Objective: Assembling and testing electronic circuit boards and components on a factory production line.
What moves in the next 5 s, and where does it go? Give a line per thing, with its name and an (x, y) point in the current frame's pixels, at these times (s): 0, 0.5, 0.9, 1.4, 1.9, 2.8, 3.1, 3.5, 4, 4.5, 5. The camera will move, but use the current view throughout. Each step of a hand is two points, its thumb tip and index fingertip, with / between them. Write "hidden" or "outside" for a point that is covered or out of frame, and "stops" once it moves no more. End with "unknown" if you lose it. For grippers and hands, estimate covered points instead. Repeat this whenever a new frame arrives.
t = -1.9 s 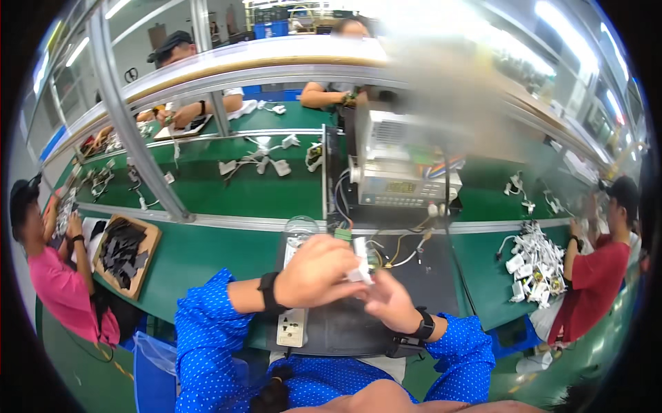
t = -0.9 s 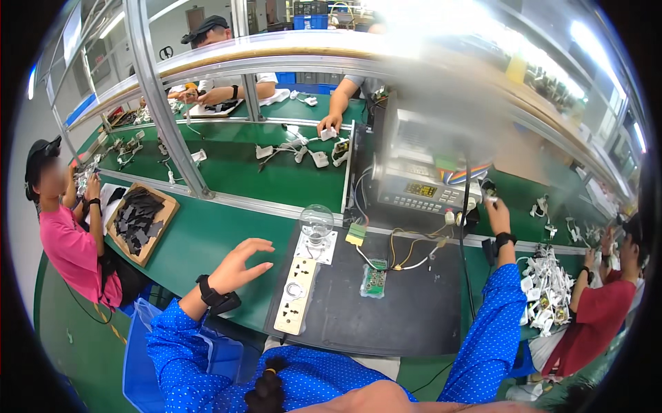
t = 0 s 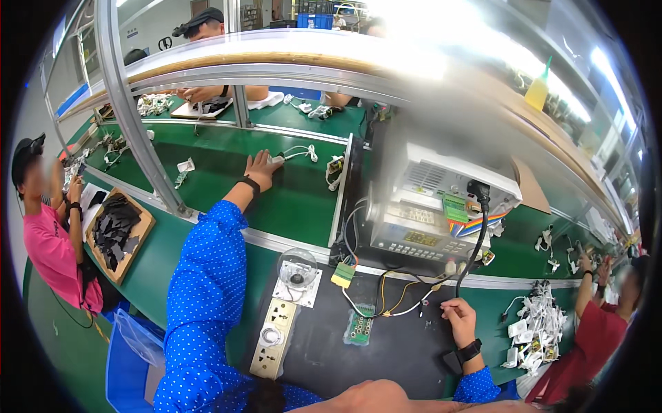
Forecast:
white open power adapter with cable: (275, 162) (270, 157) (268, 164) (189, 215) (257, 292) (279, 321) stops
left hand: (269, 176)/(280, 162) (267, 163)/(272, 154) (270, 169)/(273, 163) (198, 233)/(191, 204) (254, 307)/(256, 273) (270, 337)/(282, 311) (268, 338)/(282, 313) (270, 336)/(279, 311) stops
right hand: (447, 308)/(444, 306) (449, 307)/(446, 305) (451, 304)/(447, 302) (445, 316)/(444, 306) (389, 396)/(360, 370) (378, 334)/(383, 320) (375, 340)/(380, 325) (375, 340)/(374, 322) (389, 329)/(381, 325) stops

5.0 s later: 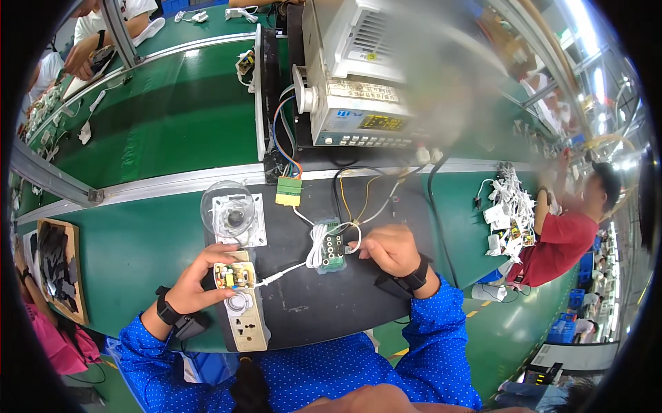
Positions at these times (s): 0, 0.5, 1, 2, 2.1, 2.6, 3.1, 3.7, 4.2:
white open power adapter with cable: (234, 276) (234, 276) (234, 276) (288, 270) (344, 283) (525, 231) (512, 97) hidden hidden
left hand: (234, 296)/(231, 263) (233, 297)/(231, 263) (233, 297)/(230, 263) (297, 308)/(277, 252) (330, 314)/(327, 260) (246, 324)/(253, 311) (233, 306)/(236, 306) (215, 278)/(217, 296) (211, 263)/(219, 269)
right hand: (367, 240)/(356, 245) (364, 243)/(359, 249) (366, 243)/(356, 246) (339, 300)/(327, 269) (339, 303)/(333, 255) (521, 267)/(526, 262) (507, 108)/(510, 96) (438, 141)/(441, 134) (462, 146)/(455, 143)

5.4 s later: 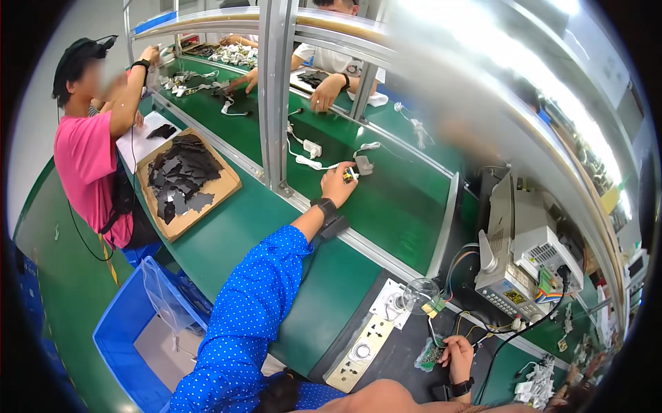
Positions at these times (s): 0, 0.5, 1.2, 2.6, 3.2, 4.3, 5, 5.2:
white open power adapter with cable: (350, 173) (340, 169) (363, 246) (433, 352) (427, 335) (378, 335) (384, 335) (385, 337)
left hand: (355, 183)/(351, 163) (347, 176)/(344, 159) (371, 246)/(376, 217) (374, 341)/(397, 314) (368, 348)/(389, 320) (375, 339)/(386, 314) (371, 340)/(383, 316) (369, 341)/(383, 318)
right hand: (452, 340)/(445, 342) (453, 337)/(445, 340) (466, 342)/(459, 341) (495, 401)/outside (445, 353)/(443, 340) (445, 356)/(446, 345) stops

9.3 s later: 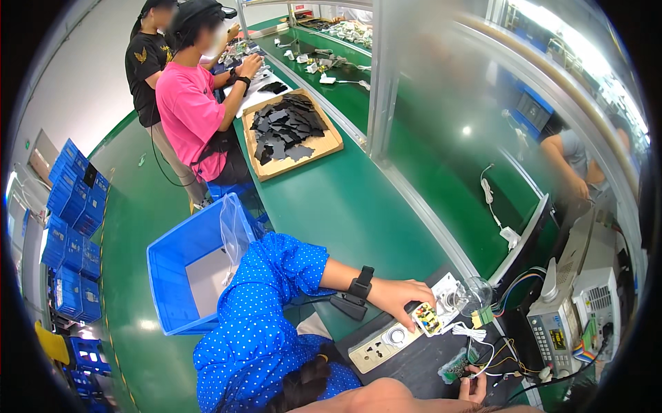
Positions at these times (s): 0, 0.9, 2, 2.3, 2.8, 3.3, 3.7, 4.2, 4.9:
white open power adapter with cable: (426, 319) (424, 319) (418, 309) (418, 308) (419, 307) (416, 300) (417, 308) (427, 299) (515, 359)
left hand: (409, 331)/(434, 312) (407, 330)/(433, 312) (402, 325)/(425, 308) (400, 320)/(423, 305) (402, 321)/(420, 306) (397, 309)/(418, 294) (401, 319)/(425, 305) (411, 313)/(431, 295) (471, 406)/(493, 394)
right hand: (466, 378)/(471, 367) (466, 377)/(470, 366) (458, 372)/(463, 361) (457, 371)/(463, 360) (457, 370)/(464, 358) (455, 365)/(464, 353) (455, 371)/(466, 362) (477, 374)/(492, 367) (504, 388)/(520, 376)

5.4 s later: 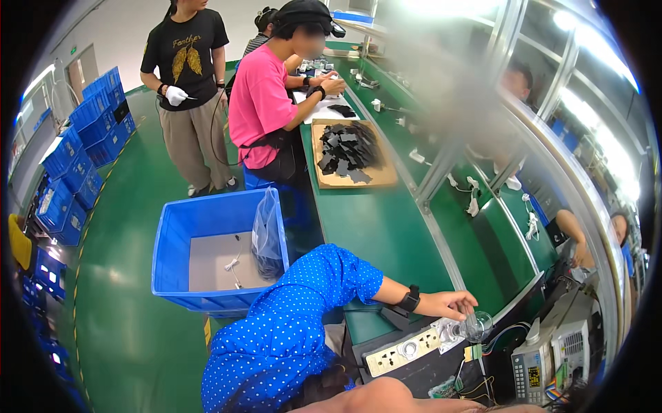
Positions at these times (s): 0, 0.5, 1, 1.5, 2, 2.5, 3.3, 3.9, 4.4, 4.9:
left hand: (460, 321)/(472, 312) (449, 334)/(466, 322) (441, 341)/(463, 326) (444, 335)/(458, 326) (447, 332)/(455, 324) (445, 331)/(453, 324) stops
right hand: outside outside outside (478, 410)/(484, 400) (450, 395)/(459, 381) (452, 394)/(454, 389) (445, 397)/(457, 387) (443, 400)/(454, 389) stops

